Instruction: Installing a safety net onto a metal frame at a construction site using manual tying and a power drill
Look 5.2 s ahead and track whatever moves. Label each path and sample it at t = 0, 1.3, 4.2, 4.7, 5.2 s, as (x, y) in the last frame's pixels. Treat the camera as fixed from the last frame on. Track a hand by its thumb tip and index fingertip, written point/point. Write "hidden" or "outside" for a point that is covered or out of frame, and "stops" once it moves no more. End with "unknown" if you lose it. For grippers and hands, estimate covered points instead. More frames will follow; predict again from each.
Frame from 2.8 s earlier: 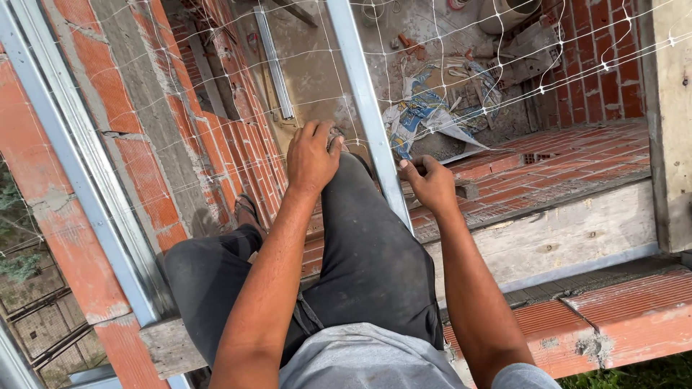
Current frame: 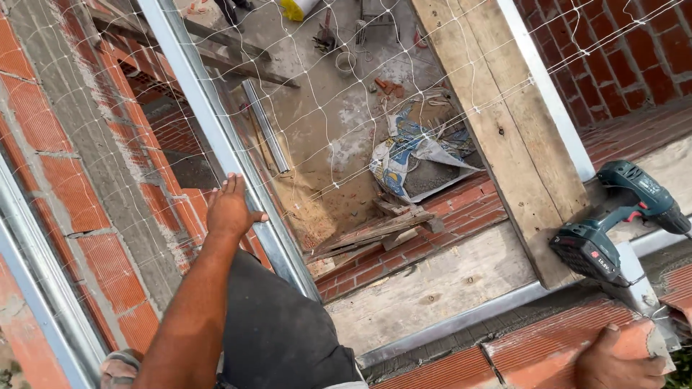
left hand: (270, 217)/(238, 173) (500, 204)/(509, 137) unknown
right hand: (613, 324)/(663, 363) (590, 333)/(639, 364) unknown

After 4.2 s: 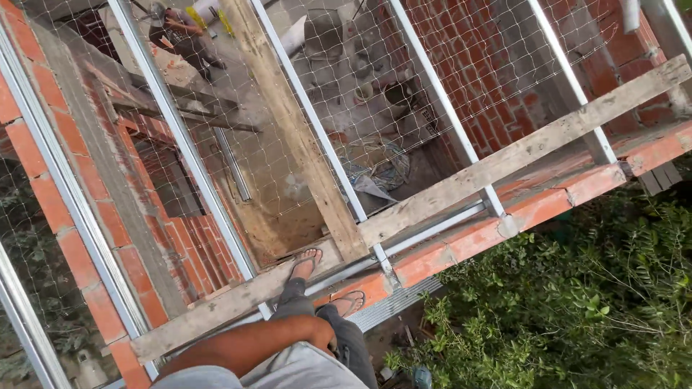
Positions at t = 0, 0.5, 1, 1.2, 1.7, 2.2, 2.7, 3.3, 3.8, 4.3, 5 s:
teal cordless drill: hidden hidden outside outside outside outside (419, 355) (377, 302) (283, 235) (202, 304) (231, 258)
left hand: (338, 362)/(335, 354) (332, 353)/(339, 356) (370, 344)/(349, 331) (361, 339)/(341, 327) (356, 327)/(336, 326) (354, 319)/(333, 320) (327, 300)/(313, 300) (397, 310)/(388, 320) (302, 238)/(294, 238) (207, 325)/(201, 327) (243, 266)/(238, 263)

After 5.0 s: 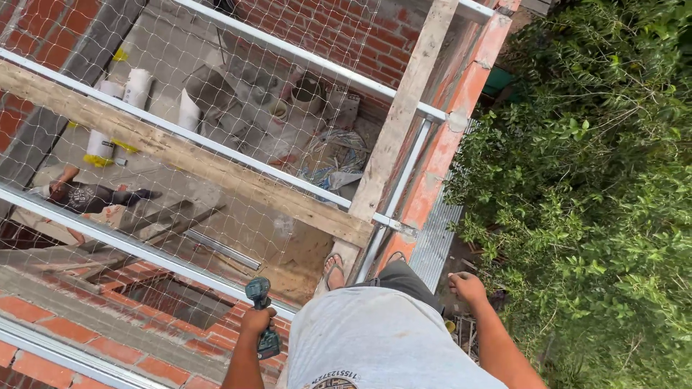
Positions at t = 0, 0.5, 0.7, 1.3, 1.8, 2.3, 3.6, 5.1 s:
teal cordless drill: (262, 312) (273, 339) (272, 332) (270, 329) (270, 323) (270, 324) (279, 342) (331, 315)
left hand: (276, 312)/(271, 312) (286, 343)/(283, 349) (285, 334)/(283, 337) (283, 334)/(283, 337) (283, 326)/(281, 328) (284, 327)/(282, 328) (290, 346)/(291, 347) (347, 316)/(334, 317)
right hand: (449, 273)/(449, 282) (449, 318)/(446, 324) (452, 294)/(453, 300) (454, 296)/(453, 301) (455, 292)/(453, 297) (451, 297)/(450, 303) (450, 299)/(451, 304) (430, 268)/(431, 267)

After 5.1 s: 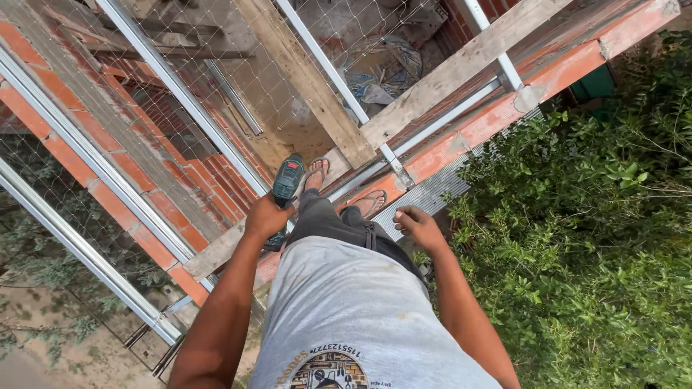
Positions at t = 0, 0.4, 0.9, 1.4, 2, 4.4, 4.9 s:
teal cordless drill: (281, 200) (360, 179) (396, 203) (432, 165) (435, 166) (433, 157) (433, 157)
left hand: (295, 209)/(283, 203) (392, 175)/(379, 179) (408, 187)/(396, 193) (366, 202)/(364, 207) (375, 198)/(373, 205) (294, 224)/(295, 224) (288, 234)/(289, 234)
right hand: (396, 212)/(399, 212) (367, 197)/(364, 199) (378, 206)/(383, 212) (419, 165)/(426, 169) (421, 162)/(434, 172) unknown

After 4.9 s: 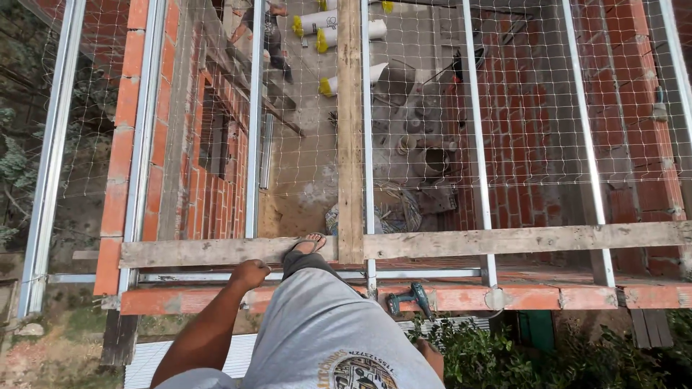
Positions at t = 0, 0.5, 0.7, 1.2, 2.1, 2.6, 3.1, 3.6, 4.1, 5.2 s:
tan wooden plank: (350, 113) (350, 113) (350, 113) (350, 113) (350, 113) (344, 211) (346, 174) hidden hidden hidden
white mesh safety net: (346, 95) (346, 95) (346, 95) (346, 95) (346, 95) (346, 95) (346, 95) (324, 159) (336, 145) (336, 158)
left hand: (272, 269)/(268, 271) (275, 257)/(273, 256) (271, 262)/(269, 264) (281, 255)/(279, 256) (303, 236)/(298, 236) (329, 199)/(326, 185) (332, 196)/(326, 198) (330, 188)/(324, 190) (329, 193)/(325, 195) (330, 206)/(324, 202)

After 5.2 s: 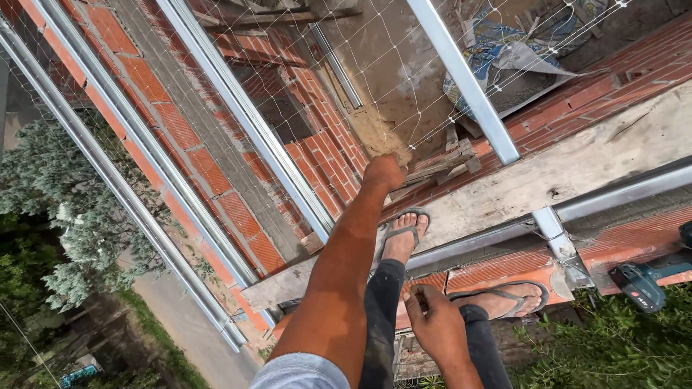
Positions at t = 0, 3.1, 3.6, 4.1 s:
white mesh safety net: (362, 70) outside outside outside
left hand: (406, 168)/(394, 161) (277, 356)/(290, 334) stops

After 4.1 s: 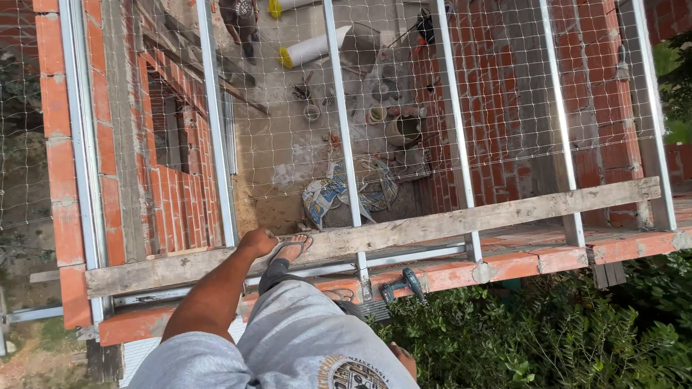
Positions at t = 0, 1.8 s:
white mesh safety net: (341, 92) (340, 125)
left hand: (278, 239)/(273, 240) (286, 269)/(282, 267)

